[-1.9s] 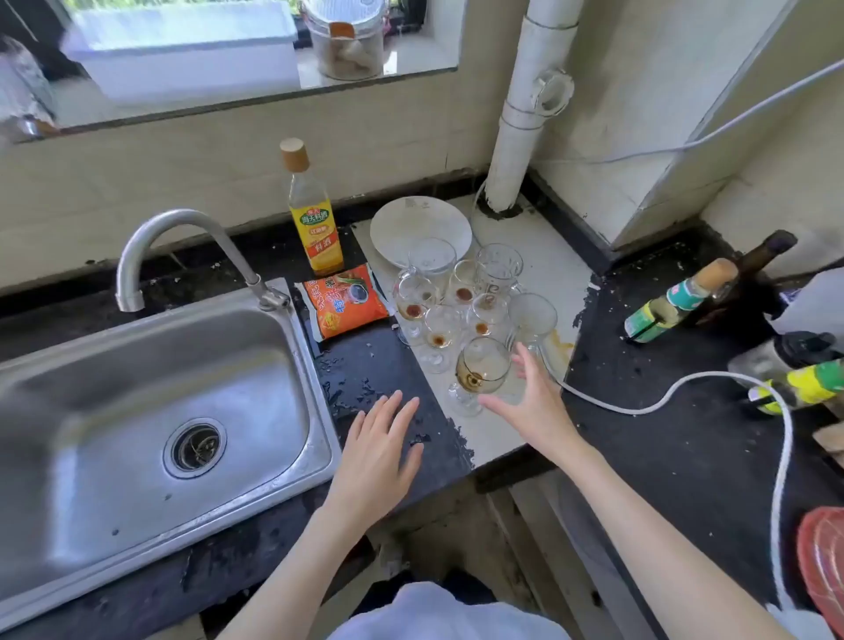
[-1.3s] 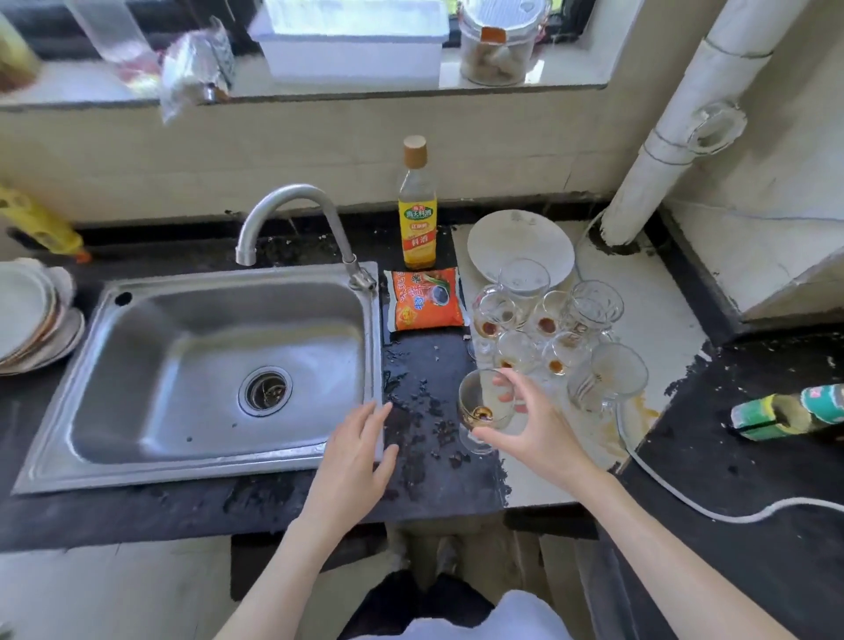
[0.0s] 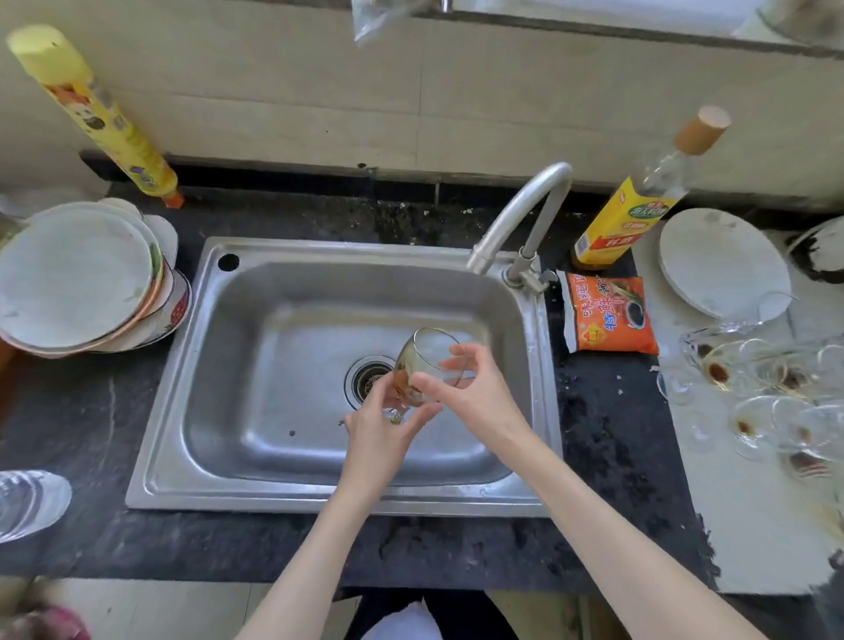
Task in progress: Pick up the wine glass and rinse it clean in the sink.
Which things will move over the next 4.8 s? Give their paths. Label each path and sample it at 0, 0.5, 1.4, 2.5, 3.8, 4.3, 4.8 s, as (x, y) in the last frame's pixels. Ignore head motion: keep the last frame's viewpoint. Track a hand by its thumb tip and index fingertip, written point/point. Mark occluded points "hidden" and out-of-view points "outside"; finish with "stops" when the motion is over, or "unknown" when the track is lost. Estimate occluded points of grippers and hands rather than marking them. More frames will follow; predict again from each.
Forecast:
clear wine glass: (425, 369) (433, 370) (426, 365) (446, 379) (442, 383) (441, 378) (447, 376)
left hand: (451, 397)/(419, 378) (441, 383)/(437, 376) (429, 359)/(433, 364) (429, 379)/(418, 373) (433, 374)/(417, 357) (450, 371)/(420, 339) (436, 364)/(421, 344)
right hand: (413, 373)/(446, 345) (562, 286)/(581, 267) (506, 335)/(514, 314) (458, 338)/(432, 378) (452, 350)/(431, 381) (465, 338)/(422, 375) (474, 342)/(425, 381)

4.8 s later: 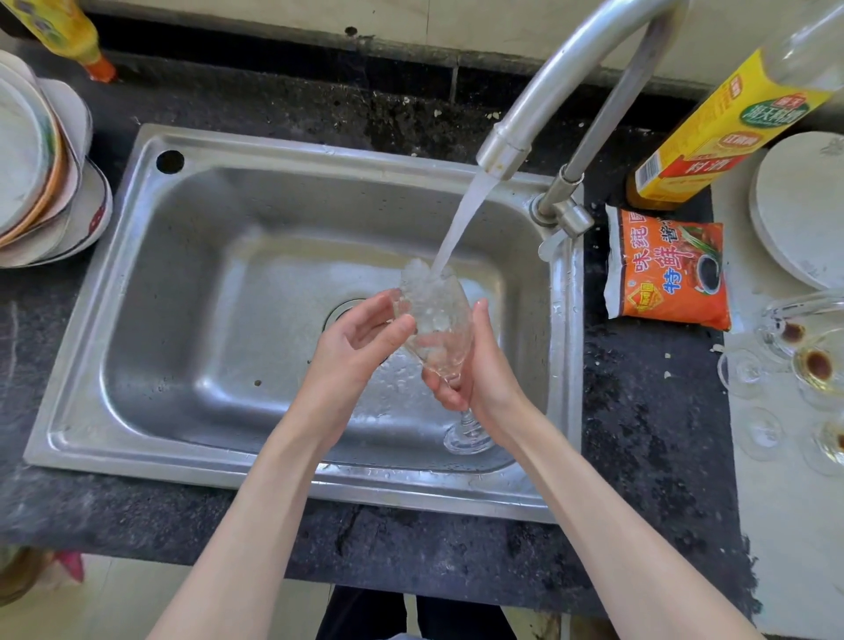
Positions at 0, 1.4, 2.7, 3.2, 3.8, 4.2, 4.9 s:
clear wine glass: (439, 337) (422, 322) (430, 291) (401, 299) (363, 275) (436, 286) (440, 318)
left hand: (423, 320)/(408, 290) (443, 306)/(385, 246) (431, 224)/(449, 268) (364, 254)/(407, 290) (351, 235)/(352, 253) (478, 310)/(422, 242) (428, 359)/(449, 342)
right hand: (482, 293)/(409, 340) (461, 274)/(402, 303) (447, 287)/(427, 337) (433, 257)/(411, 278) (417, 300)/(424, 316) (428, 329)/(424, 319) (436, 360)/(444, 314)

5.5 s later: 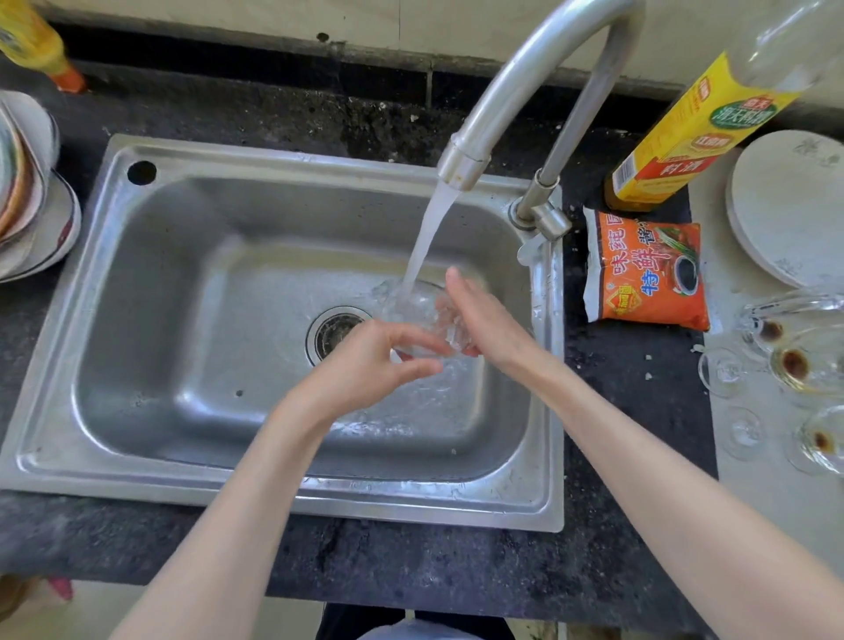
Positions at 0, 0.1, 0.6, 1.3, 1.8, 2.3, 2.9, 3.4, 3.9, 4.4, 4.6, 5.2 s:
clear wine glass: (425, 321) (431, 333) (422, 332) (409, 326) (420, 334) (418, 333) (437, 338) (421, 326) (422, 322) (426, 330) (423, 332) (415, 328)
left hand: (447, 366)/(452, 357) (431, 388)/(453, 369) (417, 379)/(432, 370) (424, 359)/(409, 360) (422, 369)/(402, 365) (437, 364)/(391, 362) (415, 365)/(428, 368) (385, 276)/(424, 301) (379, 281)/(401, 326) (414, 290)/(403, 298) (401, 279)/(418, 300) (445, 280)/(410, 270)
right hand: (445, 264)/(425, 300) (440, 271)/(425, 320) (429, 270)/(396, 323) (411, 294)/(400, 300) (421, 294)/(406, 314) (418, 293)/(401, 319) (444, 273)/(408, 330) (409, 329)/(410, 286) (430, 296)/(420, 294) (455, 282)/(389, 326) (440, 301)/(401, 341) (442, 301)/(417, 324)

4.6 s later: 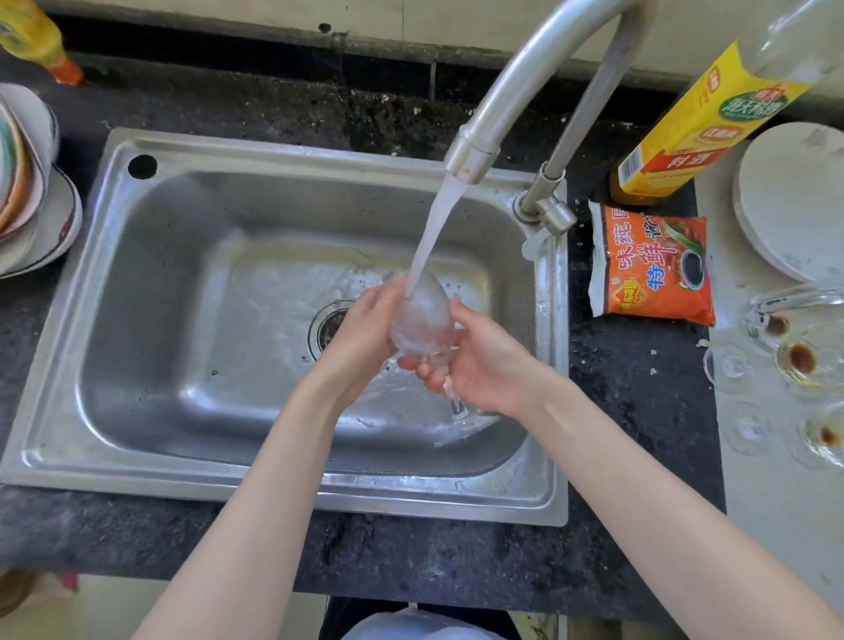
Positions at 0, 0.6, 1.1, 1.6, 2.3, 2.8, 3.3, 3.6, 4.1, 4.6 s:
clear wine glass: (427, 327) (420, 324) (419, 309) (426, 311) (421, 318) (424, 341) (465, 337) (505, 362) (626, 358) outside
metal faucet handle: (549, 228) (549, 228) (549, 228) (550, 227) (579, 210) stops
left hand: (405, 275)/(422, 296) (450, 275)/(414, 265) (466, 300)/(424, 253) (469, 304)/(431, 259) (455, 296)/(411, 251) (388, 288)/(391, 292) (407, 329)/(418, 353) (405, 365)/(402, 364) (457, 360)/(460, 326) (650, 499)/(675, 429)
right hand: (445, 296)/(406, 336) (446, 296)/(422, 319) (495, 276)/(488, 267) (520, 260)/(559, 210) (562, 209)/(603, 193) (468, 335)/(450, 373) (514, 297)/(494, 301) (499, 332)/(501, 354) (625, 325)/(606, 320) outside

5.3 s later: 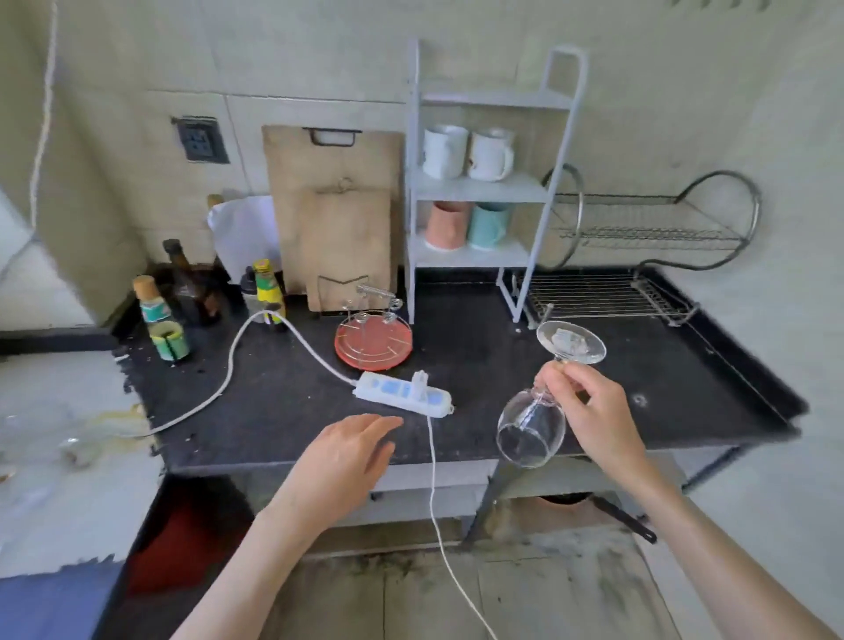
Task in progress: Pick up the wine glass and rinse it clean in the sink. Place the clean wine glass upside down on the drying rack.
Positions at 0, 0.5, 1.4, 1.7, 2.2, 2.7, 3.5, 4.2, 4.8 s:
clear wine glass: (538, 412) (689, 329) (594, 195) (588, 199) (609, 183) hidden hidden hidden hidden
left hand: (393, 442)/(404, 415) (594, 346)/(599, 319) (585, 226)/(577, 210) (585, 225)/(579, 207) (580, 232)/(563, 219) (483, 367)/(453, 364) (109, 616)/(44, 626) outside outside
right hand: (544, 373)/(533, 389) (687, 302)/(678, 319) (593, 182)/(586, 188) (585, 184)/(579, 192) (606, 202)/(603, 191) (511, 335)/(489, 321) (152, 486)/(124, 473) outside outside

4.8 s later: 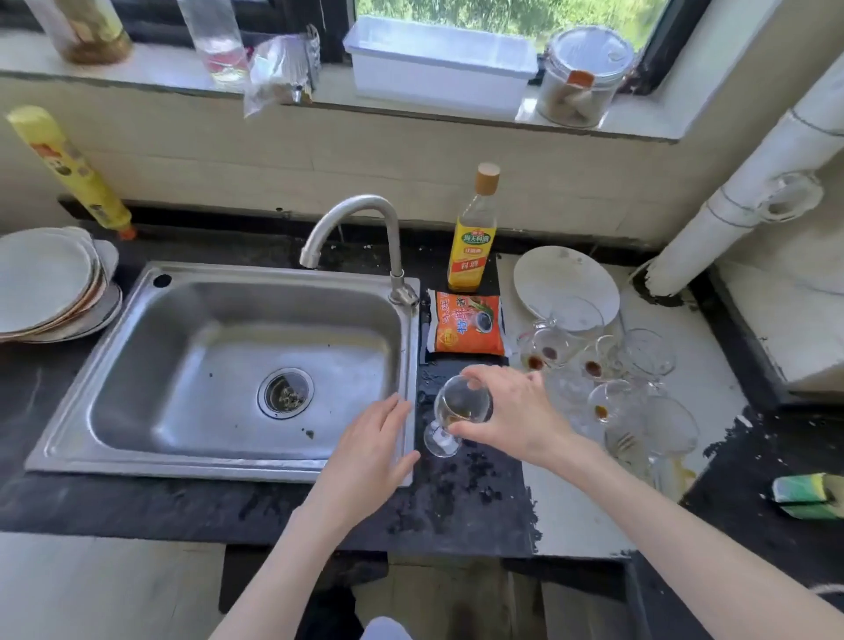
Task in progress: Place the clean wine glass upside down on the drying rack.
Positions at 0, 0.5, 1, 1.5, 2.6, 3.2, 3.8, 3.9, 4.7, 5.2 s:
clear wine glass: (459, 408) (286, 323) (306, 328) (300, 341) (305, 337) (299, 331) (315, 335) (319, 334) (294, 334) (316, 337)
metal faucet handle: (407, 296) (407, 296) (407, 295) (403, 301) (389, 296) stops
left hand: (421, 444)/(411, 389) (310, 368)/(306, 329) (327, 360)/(316, 335) (318, 367)/(305, 348) (323, 344)/(328, 356) (323, 310)/(319, 330) (314, 314)/(325, 319) (306, 321)/(318, 324) (303, 321)/(297, 321) (319, 352)/(308, 352)
right hand: (445, 419)/(456, 367) (290, 338)/(312, 301) (399, 292)/(412, 284) (386, 337)/(398, 321) (326, 346)/(326, 342) (322, 320)/(299, 339) (344, 320)/(310, 349) (341, 317)/(308, 350) (303, 322)/(285, 332) (317, 319)/(311, 351)

